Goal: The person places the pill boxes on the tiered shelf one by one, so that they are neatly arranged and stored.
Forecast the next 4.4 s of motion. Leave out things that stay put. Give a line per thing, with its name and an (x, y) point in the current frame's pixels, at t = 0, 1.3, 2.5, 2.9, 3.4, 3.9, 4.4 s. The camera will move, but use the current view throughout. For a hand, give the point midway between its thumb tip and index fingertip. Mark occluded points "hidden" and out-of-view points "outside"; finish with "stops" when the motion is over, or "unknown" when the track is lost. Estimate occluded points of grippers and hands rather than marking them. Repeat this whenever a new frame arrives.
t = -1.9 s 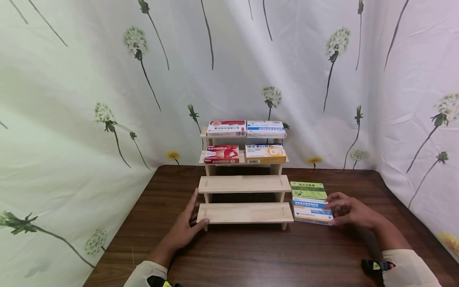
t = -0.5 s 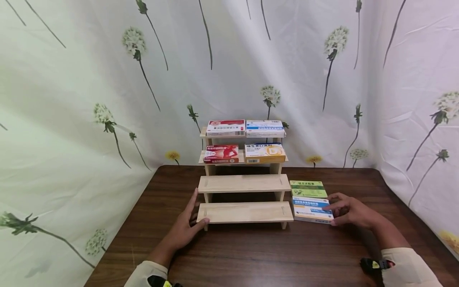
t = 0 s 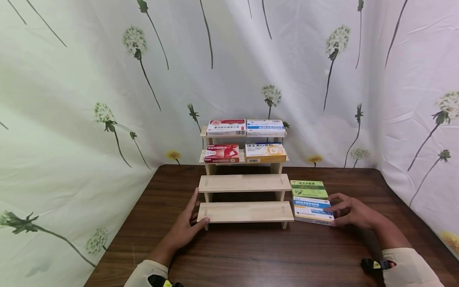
blue and white pill box: (313, 210) (319, 210) (322, 199) (324, 192) (322, 185) (307, 180) (287, 182)
right hand: (317, 216) (324, 213) (328, 202) (330, 196) (331, 188) (317, 184) (298, 185)

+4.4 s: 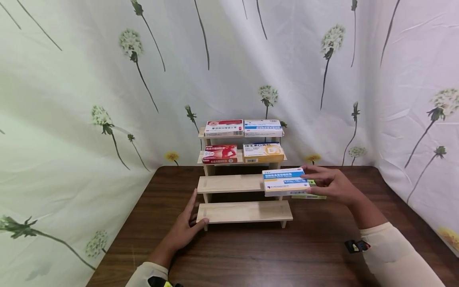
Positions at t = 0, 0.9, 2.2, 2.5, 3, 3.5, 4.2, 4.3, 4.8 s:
blue and white pill box: (285, 181) (260, 184) (227, 183) (223, 181) (220, 181) stops
right hand: (296, 184) (269, 186) (232, 183) (228, 183) stops

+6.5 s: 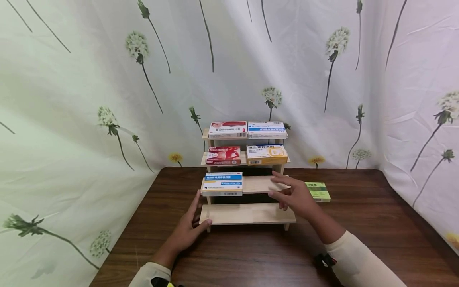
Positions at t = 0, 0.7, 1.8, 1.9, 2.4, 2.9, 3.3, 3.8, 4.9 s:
right hand: (260, 185) (281, 183) (306, 177) (308, 176) (311, 178) (314, 181) (315, 187) (311, 191) (309, 192)

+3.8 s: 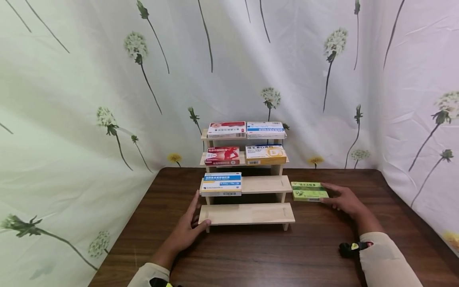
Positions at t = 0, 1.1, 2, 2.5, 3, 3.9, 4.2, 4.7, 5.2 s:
green pill box: (310, 191) (310, 192) (310, 189) (311, 185) (313, 179) (315, 176) (313, 177) (310, 180) (298, 181)
right hand: (310, 191) (308, 192) (309, 191) (311, 186) (314, 181) (321, 177) (320, 177) (315, 180) (303, 182)

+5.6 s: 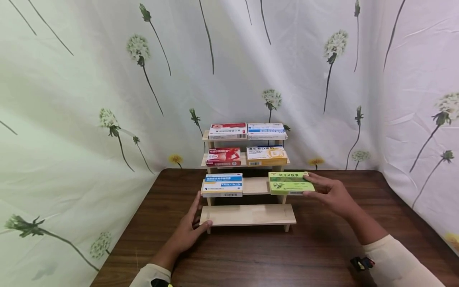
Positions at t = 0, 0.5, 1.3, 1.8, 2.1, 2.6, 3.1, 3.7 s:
green pill box: (290, 183) (279, 181) (274, 180) (272, 180) (271, 181) stops
right hand: (294, 184) (283, 183) (277, 181) (275, 181) (274, 182) (272, 184) stops

